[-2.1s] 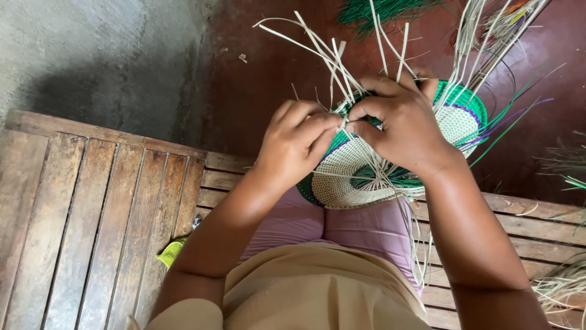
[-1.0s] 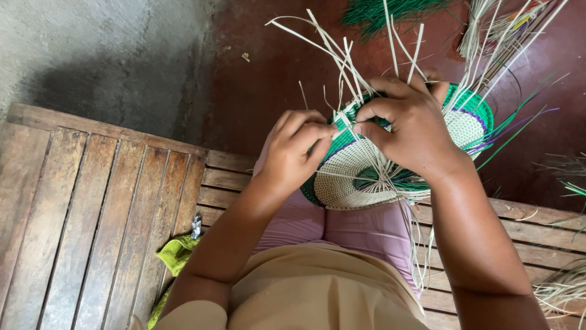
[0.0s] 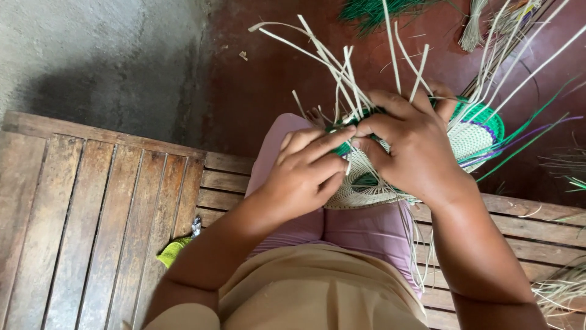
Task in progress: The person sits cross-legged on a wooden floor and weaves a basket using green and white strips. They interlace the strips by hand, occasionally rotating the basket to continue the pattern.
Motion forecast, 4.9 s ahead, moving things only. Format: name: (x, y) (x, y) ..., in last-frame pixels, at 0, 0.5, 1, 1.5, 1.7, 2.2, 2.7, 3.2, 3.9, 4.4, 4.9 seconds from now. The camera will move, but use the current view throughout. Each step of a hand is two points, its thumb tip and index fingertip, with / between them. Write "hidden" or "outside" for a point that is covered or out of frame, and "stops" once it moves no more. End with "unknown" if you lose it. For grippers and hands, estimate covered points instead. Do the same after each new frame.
round green and white woven basket piece: (403, 158) (399, 157) (393, 152) (391, 151) (390, 150) (390, 151) (389, 152) (388, 152) (392, 150) stops
left hand: (342, 163)/(335, 171) (343, 136)/(337, 135) (321, 113)/(316, 106) (321, 98)/(322, 99) (328, 89)/(331, 84) (309, 118)/(303, 109) (317, 124)/(314, 130) (319, 118)/(321, 119) (325, 116)/(320, 120) (326, 108)/(322, 117) (325, 106)/(328, 107)
right hand: (357, 134)/(360, 134) (357, 126)/(359, 129) (343, 118)/(346, 120) (340, 121)/(346, 122) (340, 119)/(345, 123) (341, 118)/(348, 121) (340, 118)/(346, 123) (341, 118)/(345, 123) (348, 107)/(355, 115) stops

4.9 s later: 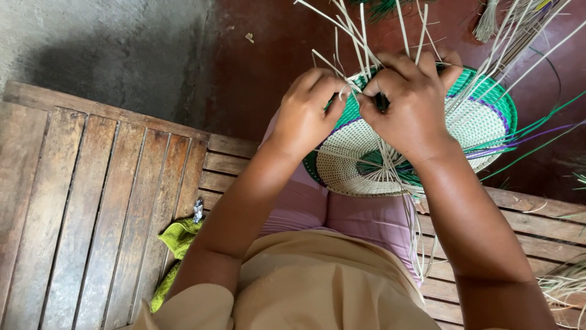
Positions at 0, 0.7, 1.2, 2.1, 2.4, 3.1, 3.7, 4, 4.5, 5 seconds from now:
round green and white woven basket piece: (408, 138) (409, 137) (410, 137) (410, 132) (411, 133) (411, 131) (409, 130) (409, 130) (418, 144) (455, 182)
left hand: (340, 90)/(344, 91) (345, 97)/(339, 89) (311, 130)/(323, 130) (348, 82)/(350, 80) (348, 84)/(350, 78) (346, 80)/(349, 74) (345, 79)/(349, 72) (346, 80)/(346, 62) (355, 103)/(358, 74) (369, 186)/(384, 157)
right hand: (363, 93)/(373, 98) (364, 93)/(374, 98) (368, 92)/(380, 95) (370, 79)/(375, 81) (369, 79)/(375, 83) (369, 80)/(376, 82) (366, 81)/(375, 82) (366, 83)/(375, 82) (376, 100)/(385, 112) (399, 185)/(406, 197)

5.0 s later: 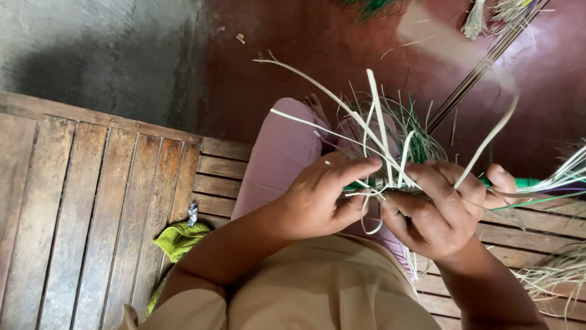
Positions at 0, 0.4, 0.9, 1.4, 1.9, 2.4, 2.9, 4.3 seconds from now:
round green and white woven basket piece: (444, 188) (432, 187) (418, 192) (414, 186) (412, 182) (408, 170) (403, 160) (385, 142)
left hand: (360, 193)/(374, 163) (365, 199)/(364, 139) (361, 183)/(390, 132) (356, 176)/(405, 142) (360, 163)/(392, 145) (314, 91)/(318, 74) (337, 115)/(347, 102) (320, 63)/(327, 62)
right hand: (389, 192)/(396, 202) (391, 190)/(395, 202) (387, 200)/(395, 209) (381, 196)/(388, 198) (382, 184)/(389, 189) (378, 165)/(386, 167) (362, 133)/(374, 144) (352, 94)/(347, 75)

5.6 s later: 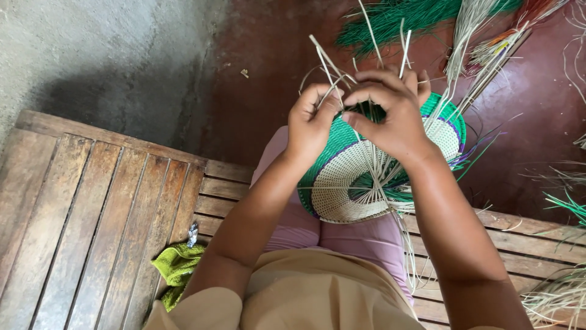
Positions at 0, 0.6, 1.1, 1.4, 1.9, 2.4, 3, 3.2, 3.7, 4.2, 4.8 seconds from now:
round green and white woven basket piece: (381, 159) (379, 159) (378, 160) (377, 159) (378, 160) (381, 160) (377, 161) (374, 177) (378, 184) (383, 183) (383, 182)
left hand: (335, 93)/(339, 91) (343, 96)/(345, 97) (343, 97)/(346, 98) (342, 99)/(342, 101) (357, 111)/(356, 112) (355, 106)/(353, 100) (348, 103)/(352, 101) (358, 110)/(357, 106) (357, 130)/(363, 124) (365, 146)/(363, 134) (362, 159)/(357, 160)
right hand: (346, 112)/(348, 103) (346, 108)/(349, 98) (363, 87)/(363, 84) (389, 78)/(401, 73) (385, 73)/(390, 69) (356, 110)/(360, 99) (354, 102)/(359, 107) (351, 114)/(355, 119) (351, 147)/(366, 147) (370, 129)/(374, 145) (365, 158)/(368, 159)

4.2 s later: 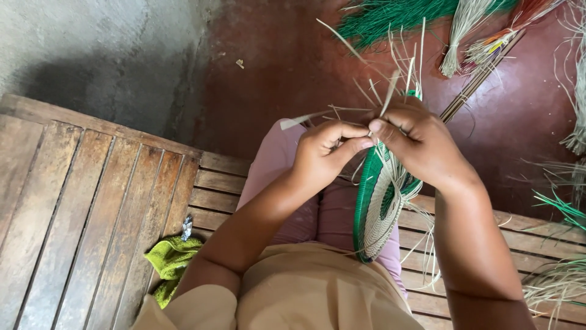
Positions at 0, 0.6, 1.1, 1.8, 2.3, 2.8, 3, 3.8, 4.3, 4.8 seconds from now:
round green and white woven basket piece: (386, 180) (387, 178) (383, 172) (388, 173) (395, 176) (396, 175) (397, 171) (393, 169) (392, 168) (388, 169)
left hand: (369, 141)/(367, 129) (367, 155)/(361, 155) (365, 144)/(368, 141) (377, 155)/(380, 151) (379, 156)/(385, 154) (377, 166)/(378, 159) (370, 161)/(370, 157) (367, 153)/(371, 150) (365, 152)/(370, 146) (358, 158)/(365, 152)
right hand: (375, 124)/(378, 140) (370, 154)/(373, 155) (369, 143)/(381, 139) (385, 155)/(393, 151) (380, 173)/(398, 162) (403, 161)/(404, 166) (406, 158)/(408, 165) (396, 158)/(396, 162) (400, 167)/(402, 179) (395, 174)/(397, 179)

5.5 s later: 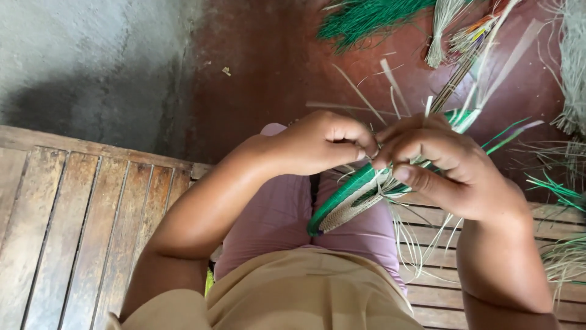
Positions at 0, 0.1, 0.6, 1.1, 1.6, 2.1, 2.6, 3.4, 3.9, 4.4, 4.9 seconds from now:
round green and white woven basket piece: (389, 174) (388, 173) (379, 169) (374, 167) (374, 167) (373, 167) (372, 168) (367, 168) (372, 164) (317, 122) (329, 95)
left hand: (364, 153)/(374, 155) (362, 152)/(372, 155) (354, 158)/(350, 163) (342, 143)/(350, 119) (343, 144)/(345, 139) (345, 144)/(342, 136) (336, 150)/(340, 147) (325, 140)/(324, 138) (317, 137)/(316, 130) (247, 119)/(248, 109) (250, 116)/(239, 104)
right hand: (394, 172)/(386, 169) (392, 165)/(385, 167) (355, 149)/(355, 146) (353, 137)/(353, 130) (353, 142)/(355, 130) (350, 137)/(347, 130) (352, 139)/(351, 142) (362, 159)/(361, 162) (359, 152)/(363, 156) (411, 195)/(394, 190) (379, 149)/(384, 127)

